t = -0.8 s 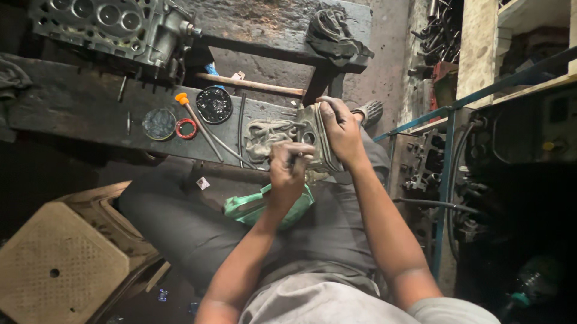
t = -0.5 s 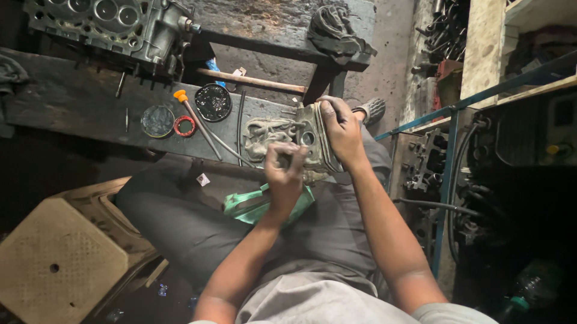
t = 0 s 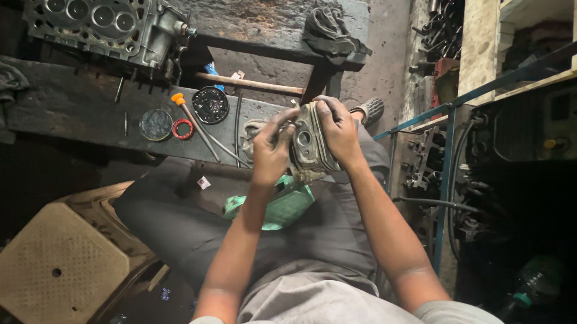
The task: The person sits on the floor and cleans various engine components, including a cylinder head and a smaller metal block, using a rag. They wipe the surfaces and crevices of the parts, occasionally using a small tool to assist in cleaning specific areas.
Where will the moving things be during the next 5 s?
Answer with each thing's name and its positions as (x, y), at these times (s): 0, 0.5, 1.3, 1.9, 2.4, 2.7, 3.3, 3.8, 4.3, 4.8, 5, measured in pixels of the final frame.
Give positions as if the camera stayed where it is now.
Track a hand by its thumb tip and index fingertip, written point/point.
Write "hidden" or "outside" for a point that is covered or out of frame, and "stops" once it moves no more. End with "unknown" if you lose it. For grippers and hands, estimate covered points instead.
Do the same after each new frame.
small dark metal parts: hidden hidden hidden hidden hidden hidden hidden hidden (17, 116) (124, 178) (131, 173)
left hand: (291, 124)/(294, 113) (296, 124)/(294, 119) (299, 124)/(297, 116) (302, 123)/(290, 118) (302, 124)/(289, 128) (247, 119)/(258, 119) (130, 179)/(141, 172) outside outside (118, 169)/(110, 166) (122, 165)/(112, 161)
right hand: (321, 103)/(316, 102) (320, 103)/(316, 101) (322, 102)/(317, 99) (317, 103)/(311, 101) (322, 103)/(318, 100) (319, 104)/(313, 101) (319, 103)/(313, 103) (327, 98)/(320, 102) (323, 102)/(315, 103) (308, 140)/(331, 123) (305, 136)/(330, 120)

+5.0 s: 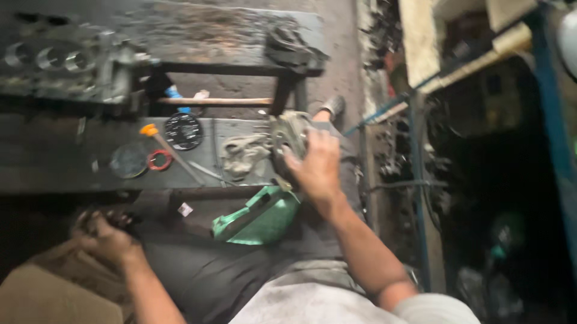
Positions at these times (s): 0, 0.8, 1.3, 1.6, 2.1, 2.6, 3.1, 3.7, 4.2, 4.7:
small finned metal cylinder head: (290, 147) (286, 137) (314, 139) (379, 128) (354, 136) (327, 152) (324, 158) (333, 152) (333, 159) (333, 159)
small dark metal parts: (108, 221) (94, 227) (183, 207) (240, 146) (248, 138) (243, 147) (242, 144) (242, 149) (252, 156) hidden
left hand: (97, 213)/(85, 211) (79, 222)/(68, 219) (191, 195)/(182, 189) (249, 140)/(244, 129) (255, 132)/(250, 124) (249, 142)/(243, 133) (247, 142)/(242, 134) (248, 148)/(241, 138) (259, 159)/(251, 138) (229, 183)/(225, 165)
right hand: (285, 151)/(306, 131) (277, 139)/(317, 108) (304, 139)/(338, 96) (382, 124)/(400, 114) (364, 126)/(356, 125) (336, 141)/(325, 141) (334, 150)/(325, 153) (340, 146)/(336, 153) (332, 160)/(330, 162) (271, 178)/(265, 162)

